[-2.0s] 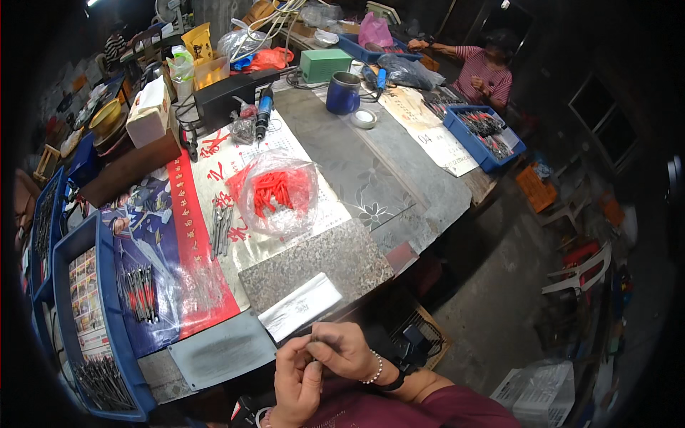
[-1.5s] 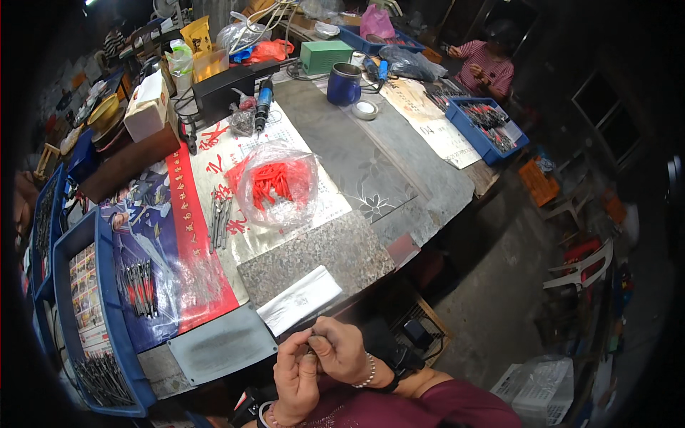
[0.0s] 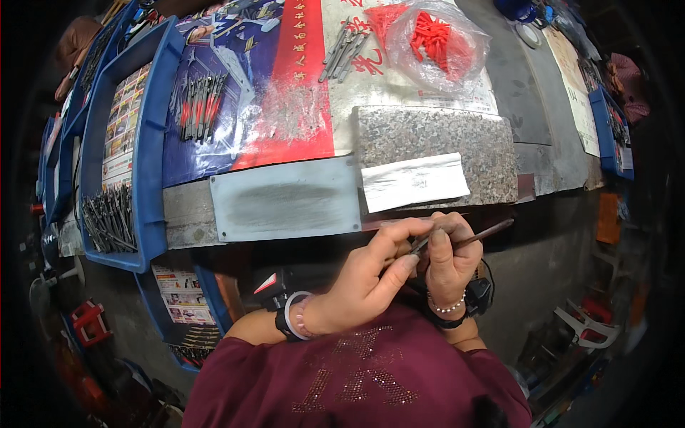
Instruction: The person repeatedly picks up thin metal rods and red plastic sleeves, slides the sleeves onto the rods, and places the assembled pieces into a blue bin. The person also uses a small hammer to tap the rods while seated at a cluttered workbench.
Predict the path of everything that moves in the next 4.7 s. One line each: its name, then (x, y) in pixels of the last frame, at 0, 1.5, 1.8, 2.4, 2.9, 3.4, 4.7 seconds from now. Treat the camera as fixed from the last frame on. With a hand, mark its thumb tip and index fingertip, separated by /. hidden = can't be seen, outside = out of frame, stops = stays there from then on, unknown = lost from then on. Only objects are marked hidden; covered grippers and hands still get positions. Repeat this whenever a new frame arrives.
small hammer with thin dark handle: (471, 239) (451, 217) (436, 209) (411, 203) (388, 214) (385, 215) (389, 247)
thin metal rod tool with red sleeve: (421, 244) (400, 236) (384, 235) (375, 230) (344, 227) (347, 227) (362, 240)
left hand: (416, 259)/(426, 218) (383, 250)/(385, 212) (369, 246)/(370, 204) (353, 242)/(366, 221) (348, 241)/(347, 212) (353, 245)/(355, 209) (355, 250)/(350, 230)
right hand: (435, 231)/(430, 238) (431, 214)/(411, 224) (413, 211)/(394, 222) (387, 209)/(374, 230) (361, 228)/(354, 235) (364, 226)/(354, 224) (366, 243)/(376, 239)

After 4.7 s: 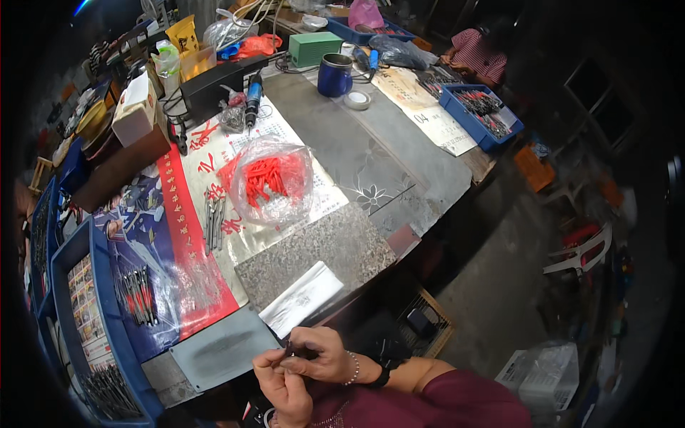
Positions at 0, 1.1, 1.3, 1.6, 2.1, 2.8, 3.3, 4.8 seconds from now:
small hammer with thin dark handle: (305, 352) (299, 353) (303, 349) (298, 354) (310, 348) (307, 333) (311, 341) hidden
thin metal rod tool with red sleeve: (285, 355) (279, 351) (281, 350) (279, 351) (282, 346) (278, 348) (292, 336) (310, 343)
left hand: (285, 364)/(274, 352) (284, 362)/(270, 346) (286, 362)/(273, 347) (282, 364)/(269, 349) (285, 362)/(275, 347) (278, 358)/(267, 343) (294, 356)/(286, 342) (305, 359)/(297, 339)
right hand: (284, 357)/(294, 351) (280, 357)/(294, 351) (281, 357)/(296, 351) (275, 358)/(290, 352) (284, 349)/(286, 331) (288, 344)/(291, 342) (285, 343)/(297, 343) (314, 333)/(314, 340)

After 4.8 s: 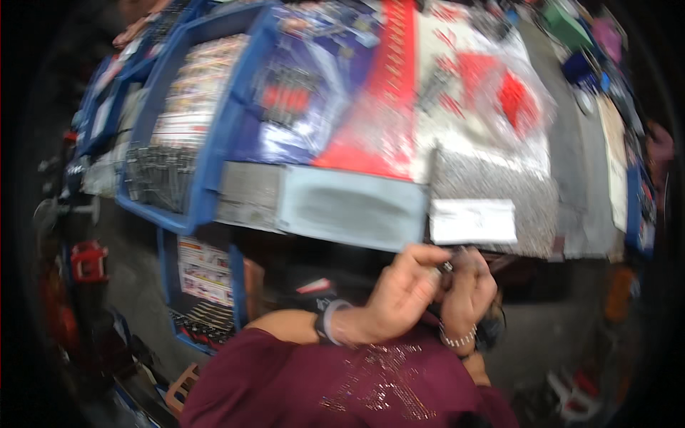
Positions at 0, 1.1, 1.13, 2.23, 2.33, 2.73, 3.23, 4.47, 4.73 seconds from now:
small hammer with thin dark handle: hidden (492, 278) (492, 279) (491, 277) (490, 285) (492, 264) (476, 285) (505, 256) (462, 267)
thin metal rod tool with red sleeve: (445, 267) (456, 252) (456, 253) (453, 267) (455, 270) (455, 263) (454, 260) (381, 196) (311, 86)
left hand: (432, 279)/(439, 255) (441, 272)/(453, 251) (440, 273)/(453, 251) (441, 282)/(459, 252) (442, 283)/(459, 252) (446, 280)/(459, 250) (435, 277)/(451, 249) (379, 212)/(388, 183) (303, 95)/(303, 86)
right hand: (456, 261)/(447, 267) (462, 256)/(464, 254) (460, 257)/(467, 253) (457, 264)/(460, 265) (459, 265)/(461, 266) (479, 250)/(462, 264) (451, 265)/(447, 260) (494, 254)/(462, 256) (445, 267)/(438, 272)

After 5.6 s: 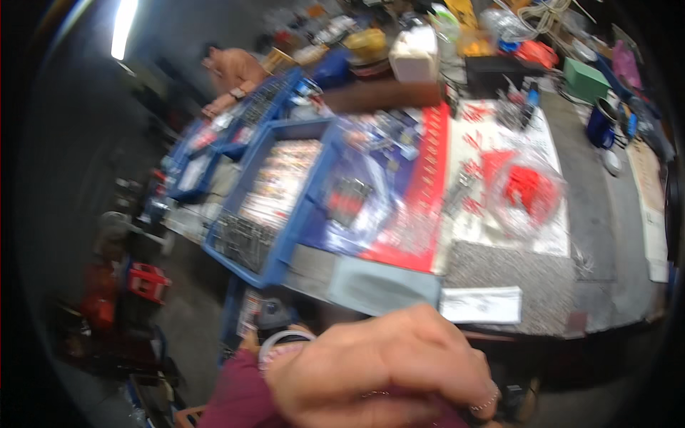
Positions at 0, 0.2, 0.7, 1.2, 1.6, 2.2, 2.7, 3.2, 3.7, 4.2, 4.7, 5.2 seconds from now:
small hammer with thin dark handle: (455, 361) (451, 364) (443, 363) (444, 348) (450, 349) (433, 361) (452, 360) (517, 309) (491, 311) (534, 200) (508, 177) (518, 253)
thin metal rod tool: hidden hidden hidden hidden hidden hidden hidden (462, 268) (435, 310) (382, 317) (375, 334) (389, 340)
left hand: (452, 405)/(473, 381) outside outside (442, 192)/(443, 185) (450, 188)/(450, 182) (443, 186)/(450, 176) (444, 189)/(442, 181) (430, 299)/(454, 276) (403, 305)/(411, 286) (365, 300)/(372, 292) (374, 316)/(381, 312) (390, 316)/(397, 313)
right hand: (437, 356)/(443, 353) (438, 369)/(443, 364) (432, 364)/(437, 363) (434, 352)/(442, 349) (440, 352)/(445, 350) (424, 367)/(433, 365) (440, 367)/(448, 362) (489, 312)/(491, 294) (448, 324)/(448, 310) (526, 213)/(530, 209) (515, 199)/(516, 197) (491, 265)/(495, 251)

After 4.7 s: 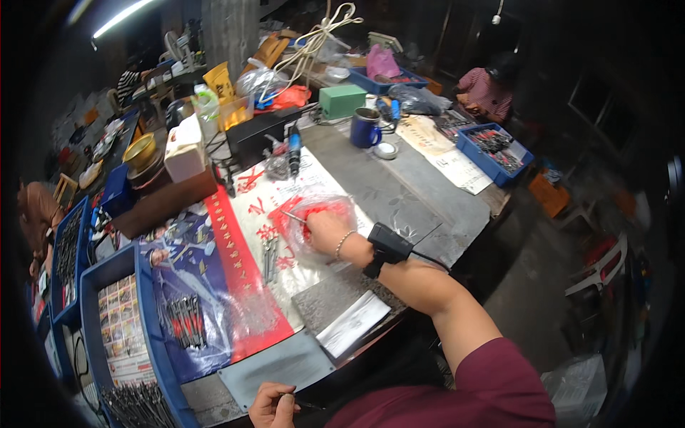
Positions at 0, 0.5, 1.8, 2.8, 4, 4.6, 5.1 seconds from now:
small hammer with thin dark handle: (301, 219) (347, 270) (348, 347) (356, 354) (364, 347) (375, 360) (367, 378)
thin metal rod tool: (305, 404) (319, 399) (322, 400) (336, 384) (340, 383) (338, 392) (331, 395)
red plastic sleeve: hidden (331, 286) (319, 379) (322, 368) (328, 367) (329, 373) (322, 384)
left hand: (289, 395)/(291, 388) (300, 385)/(302, 378) (298, 378)/(303, 375) (302, 366)/(311, 358) (309, 370)/(315, 358) (307, 377)/(314, 366) (302, 379)/(311, 371)
right hand: (316, 232)/(316, 231) (334, 293)/(329, 281) (336, 367)/(328, 369) (337, 370)/(329, 364) (341, 369)/(329, 360) (346, 376)/(339, 372) (340, 385)/(328, 381)

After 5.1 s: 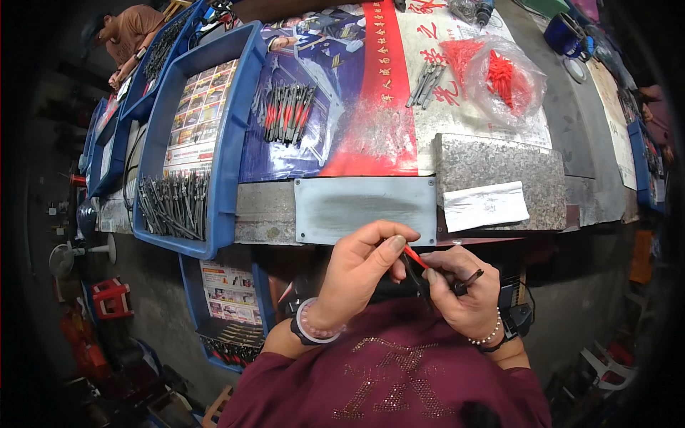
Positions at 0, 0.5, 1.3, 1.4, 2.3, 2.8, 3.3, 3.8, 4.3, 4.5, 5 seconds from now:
small hammer with thin dark handle: (467, 282) (466, 283) (473, 297) (472, 300) (561, 261) (553, 248) (527, 219) (536, 229) (548, 249) (540, 272) (479, 285)
thin metal rod tool: (415, 277) (417, 262) hidden hidden (499, 194) (485, 206) (502, 215) (506, 231) (479, 226) (473, 237) (460, 262)
red plastic sleeve: (415, 258) (417, 251) (450, 271) (451, 269) (489, 196) (477, 211) (494, 220) (494, 242) (470, 236) (459, 243) (464, 269)
left hand: (398, 239)/(412, 234) (399, 226)/(412, 222) (440, 264)/(443, 261) (442, 268)/(444, 264) (470, 197)/(474, 190) (459, 219)/(463, 207) (471, 224)/(471, 214) (481, 256)/(489, 243) (446, 246)/(449, 230) (439, 248)/(446, 234) (444, 269)/(452, 259)
right hand: (431, 271)/(425, 258) (432, 270)/(429, 252) (463, 278)/(454, 271) (465, 281)/(457, 273) (592, 258)/(547, 235) (584, 244)/(540, 228) (510, 219)/(491, 206) (503, 232)/(497, 233) (509, 246)/(522, 225) (503, 255)/(511, 244) (465, 276)/(465, 256)

